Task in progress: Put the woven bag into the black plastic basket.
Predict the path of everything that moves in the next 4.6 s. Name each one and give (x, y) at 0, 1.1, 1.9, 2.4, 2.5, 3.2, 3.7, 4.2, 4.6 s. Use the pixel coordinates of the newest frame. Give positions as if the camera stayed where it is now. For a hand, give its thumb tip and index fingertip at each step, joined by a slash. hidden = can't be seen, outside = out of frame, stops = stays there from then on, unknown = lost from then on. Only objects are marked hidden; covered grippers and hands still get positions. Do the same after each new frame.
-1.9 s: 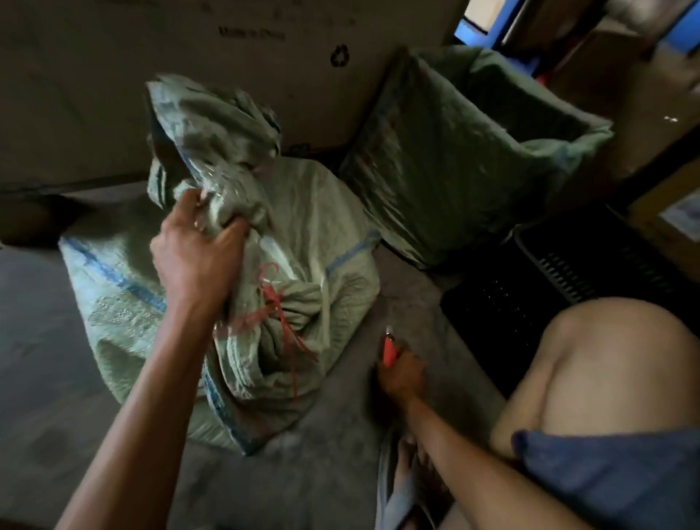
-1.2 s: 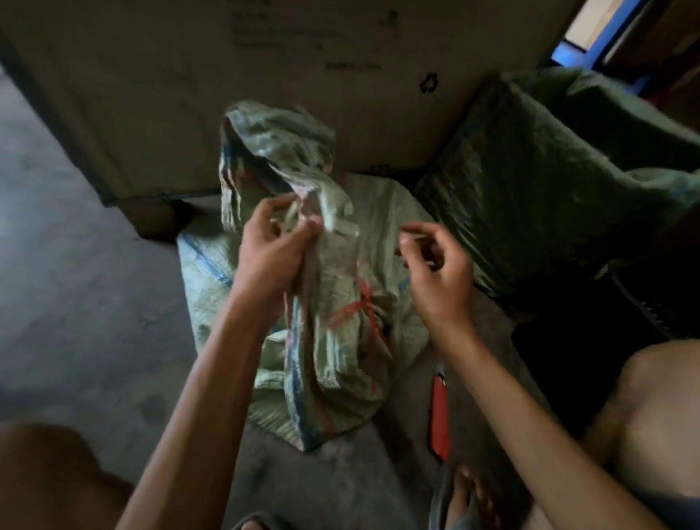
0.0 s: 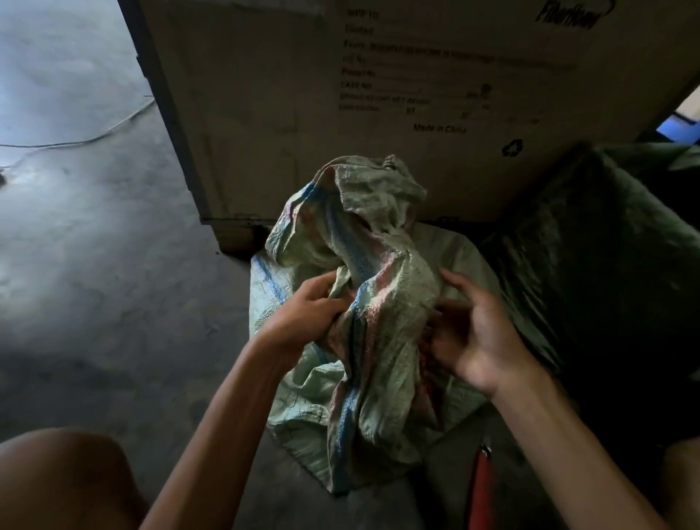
light green striped woven bag with red string: (366, 328) (369, 334) (357, 320) (360, 315) (366, 318) (419, 236) hidden hidden hidden
left hand: (356, 303)/(373, 289) (373, 236)/(366, 259) (265, 229)/(274, 249) (325, 222)/(327, 241) (317, 219)/(322, 243) (390, 256)/(392, 273) unknown
right hand: (432, 273)/(401, 286) (415, 260)/(396, 253) (448, 268)/(447, 261) (386, 307)/(387, 307) (432, 283)/(432, 284) (454, 240)/(453, 258) unknown

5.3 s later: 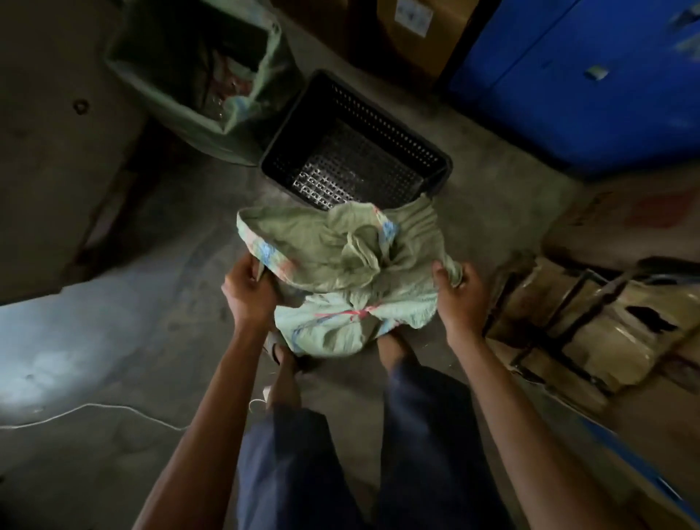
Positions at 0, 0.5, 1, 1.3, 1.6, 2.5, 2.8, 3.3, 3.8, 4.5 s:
light green striped woven bag with red string: (352, 275) (349, 238) (357, 224) (360, 217) (354, 216) (348, 248) (344, 253) (346, 271) (337, 280) (333, 249)
left hand: (267, 271)/(270, 275) (341, 207)/(316, 209) (306, 194)/(297, 195) (307, 187)/(298, 196) (324, 181)/(300, 170) (343, 217)/(335, 205) (310, 257)/(299, 240) (298, 331)/(266, 318) (278, 302)/(277, 310) (274, 313)/(258, 289)
right hand: (437, 264)/(441, 276) (381, 216)/(388, 196) (415, 185)/(424, 188) (430, 185)/(439, 196) (400, 175)/(419, 156) (372, 225)/(376, 228) (362, 281)/(370, 269) (357, 321)/(370, 325) (356, 312)/(358, 313) (319, 278)/(319, 272)

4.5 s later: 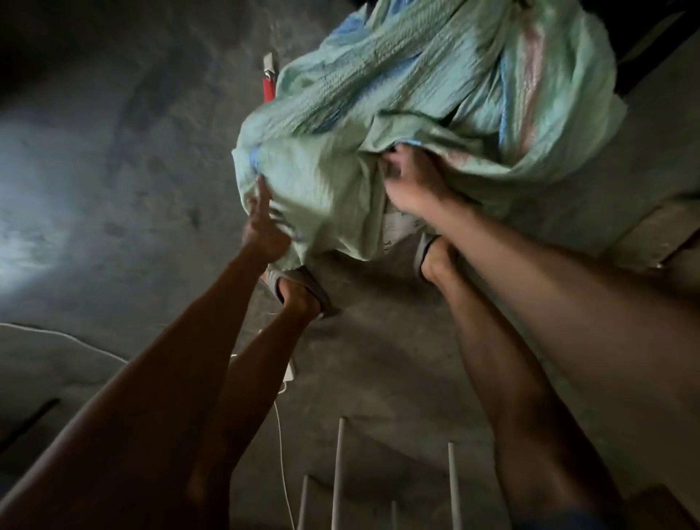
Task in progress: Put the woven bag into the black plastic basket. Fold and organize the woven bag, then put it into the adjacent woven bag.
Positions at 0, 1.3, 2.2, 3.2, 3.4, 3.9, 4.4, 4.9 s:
left hand: (285, 235)/(255, 184) (256, 216)/(263, 223) unknown
right hand: (385, 177)/(383, 163) (511, 206)/(514, 211) unknown

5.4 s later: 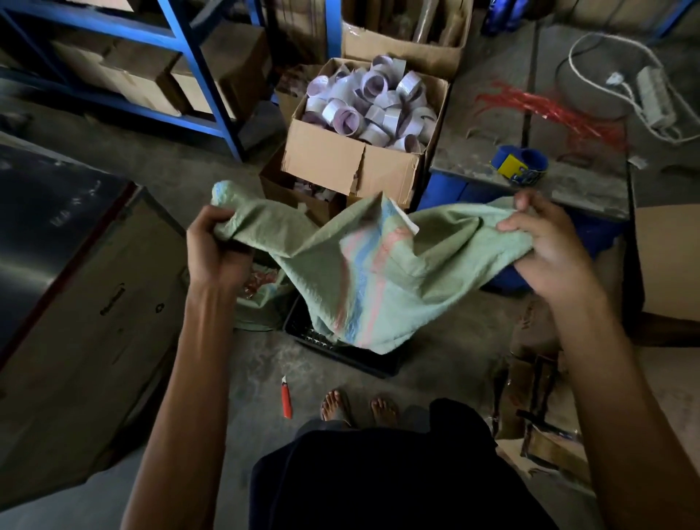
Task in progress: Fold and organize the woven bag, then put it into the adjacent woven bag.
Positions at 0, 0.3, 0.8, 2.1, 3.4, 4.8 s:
light green striped woven bag with red string: (366, 268) (360, 271) (350, 261) (389, 297) (369, 274) (329, 193)
left hand: (241, 215)/(246, 202) (248, 216)/(256, 202) (222, 210)/(228, 192) (387, 246)/(391, 222) (372, 253)/(360, 238) (338, 197)/(349, 196)
right hand: (492, 232)/(509, 213) (469, 225)/(489, 209) (481, 215)/(489, 193) (399, 232)/(396, 201) (388, 311)/(417, 235) (393, 312)/(431, 211)

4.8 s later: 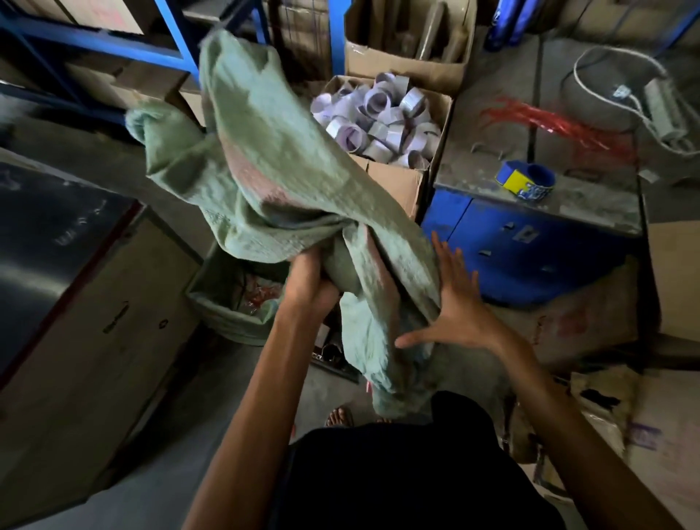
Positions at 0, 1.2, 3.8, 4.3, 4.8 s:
light green striped woven bag with red string: (328, 219) (435, 283) (401, 326) (317, 369) (229, 344)
left hand: (337, 223)/(349, 221) (366, 309)/(319, 212) unknown
right hand: (395, 342)/(434, 236) (416, 243)/(431, 218) (395, 257)/(388, 206) (404, 456)/(362, 291) (260, 367)/(270, 312)

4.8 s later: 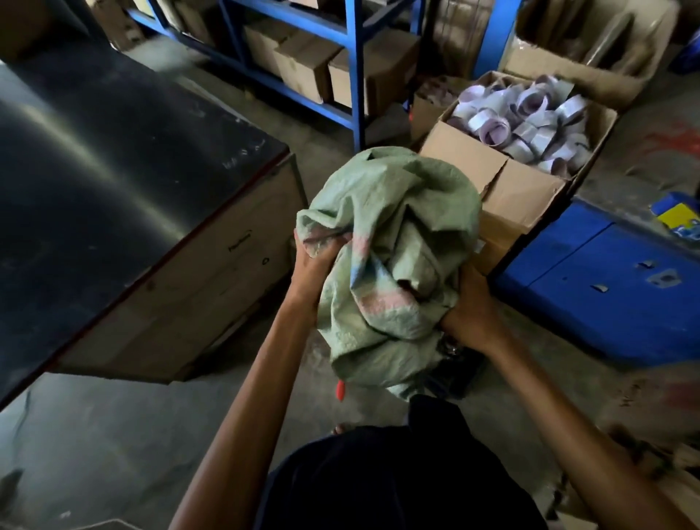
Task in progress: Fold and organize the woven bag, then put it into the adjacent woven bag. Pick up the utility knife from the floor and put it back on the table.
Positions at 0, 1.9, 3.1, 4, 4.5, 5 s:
light green striped woven bag with red string: (388, 268) (344, 230) (340, 247) stops
red utility knife: (340, 389) (340, 389) (340, 389) (342, 383) (341, 373) (339, 362)
left hand: (347, 225)/(336, 230) (335, 243)/(315, 232) (330, 273)/(324, 264) (319, 394)/(302, 381) (320, 400)/(304, 389) (310, 399)/(290, 390)
right hand: (413, 294)/(426, 253) (353, 262)/(351, 248) (352, 260)/(358, 257) (331, 375)/(341, 366) unknown

